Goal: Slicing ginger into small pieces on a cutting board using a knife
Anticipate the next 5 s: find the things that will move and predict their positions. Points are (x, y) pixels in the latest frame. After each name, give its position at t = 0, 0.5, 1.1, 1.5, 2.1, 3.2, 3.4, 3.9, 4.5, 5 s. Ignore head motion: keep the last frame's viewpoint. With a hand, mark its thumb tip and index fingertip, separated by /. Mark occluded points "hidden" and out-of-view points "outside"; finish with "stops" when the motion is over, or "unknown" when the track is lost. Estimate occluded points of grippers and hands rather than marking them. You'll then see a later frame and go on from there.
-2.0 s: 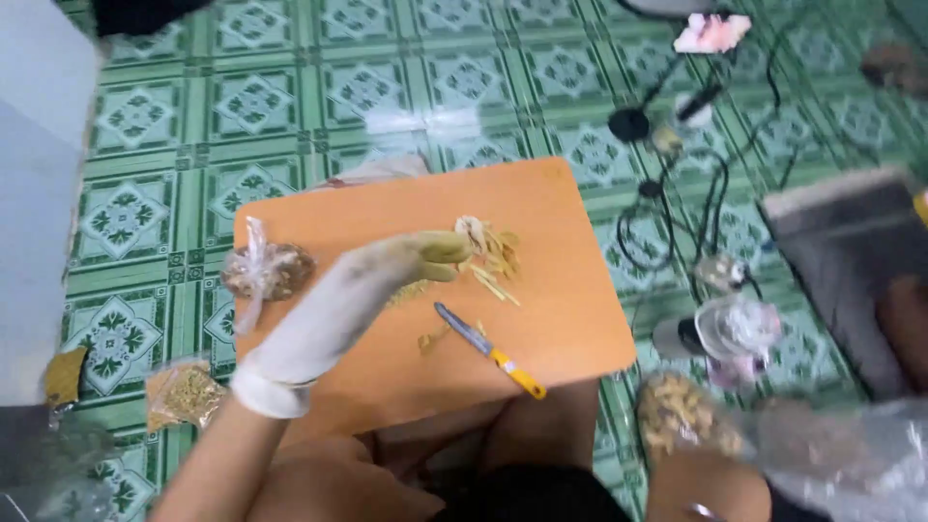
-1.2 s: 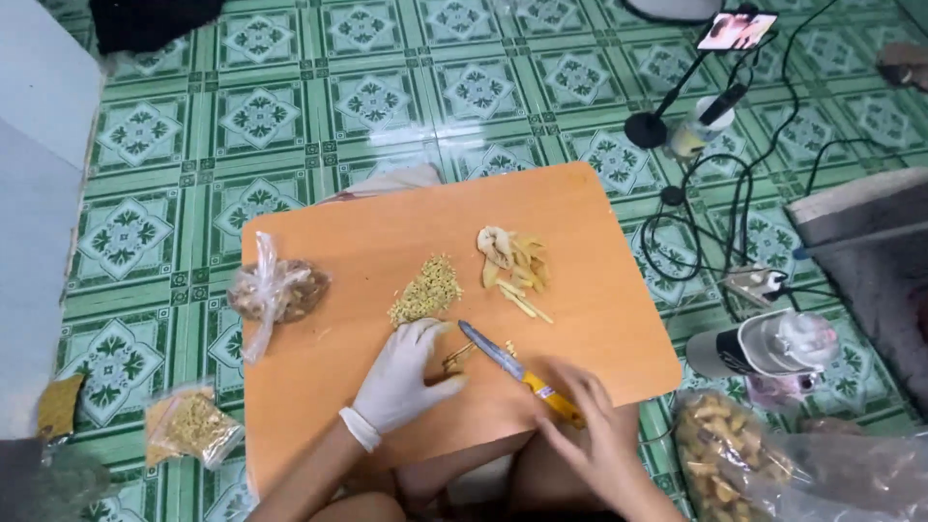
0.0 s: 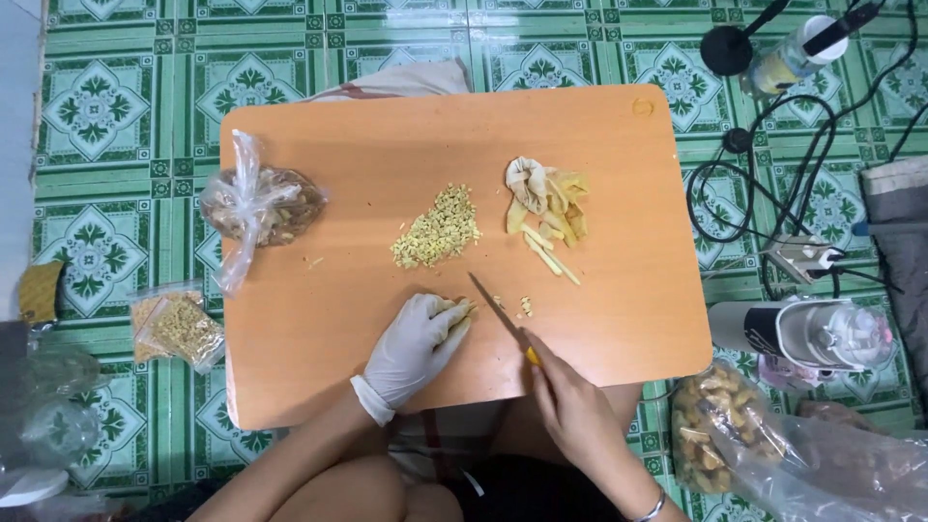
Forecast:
knife with yellow handle: (515, 332) (498, 336) stops
right hand: (539, 377)/(536, 332) (524, 394)/(520, 337) (522, 399)/(516, 343) (522, 402)/(512, 345) (520, 397)/(505, 338) (513, 391)/(507, 338) (515, 388)/(508, 335) (515, 387)/(501, 332) (519, 390)/(514, 338) (522, 389)/(511, 336)

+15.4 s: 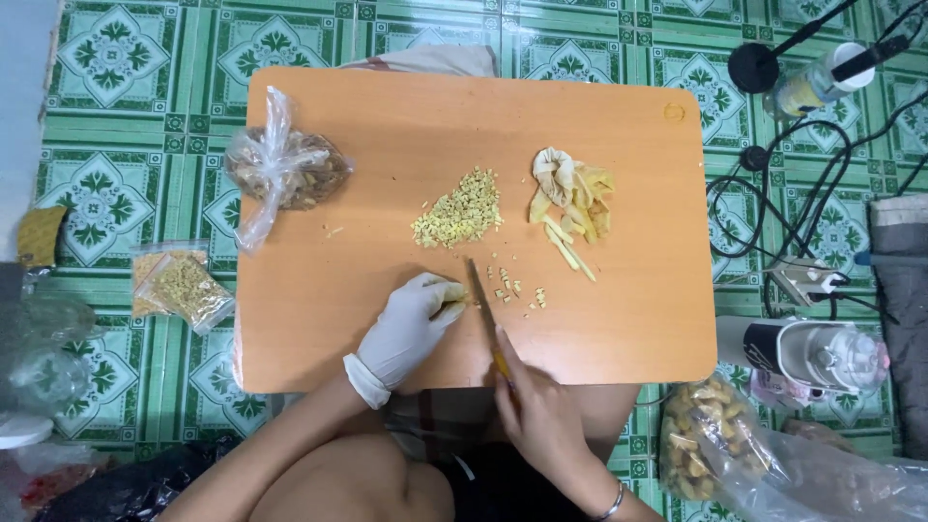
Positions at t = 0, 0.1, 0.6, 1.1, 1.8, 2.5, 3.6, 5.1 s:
left hand: (459, 310)/(464, 296) (459, 310)/(464, 295) (458, 307)/(461, 296) (458, 311)/(461, 298) (454, 308)/(458, 297) (456, 309)/(458, 297) (455, 306)/(444, 295) (453, 308)/(456, 303)

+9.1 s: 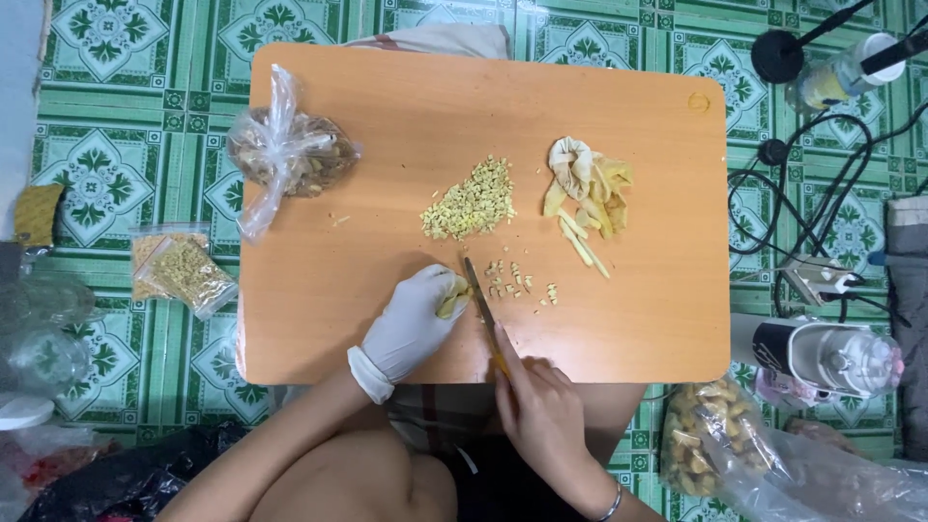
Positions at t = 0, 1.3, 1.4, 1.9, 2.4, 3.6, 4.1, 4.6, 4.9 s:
knife with yellow handle: (490, 323) (487, 329) (483, 327) (506, 320) (482, 315) (484, 327) (489, 333) (511, 319) (484, 327)
left hand: (461, 304)/(462, 296) (458, 301)/(448, 306) (458, 302)/(445, 307) (457, 298)/(445, 303) (452, 299)/(449, 296) (455, 299)/(447, 301) (458, 300)/(445, 303) stops
right hand: (503, 373)/(504, 322) (508, 383)/(501, 327) (503, 381)/(498, 324) (516, 373)/(524, 319) (494, 368)/(495, 315) (502, 384)/(498, 324) (505, 383)/(504, 330) (518, 373)/(528, 319) (493, 377)/(499, 325)

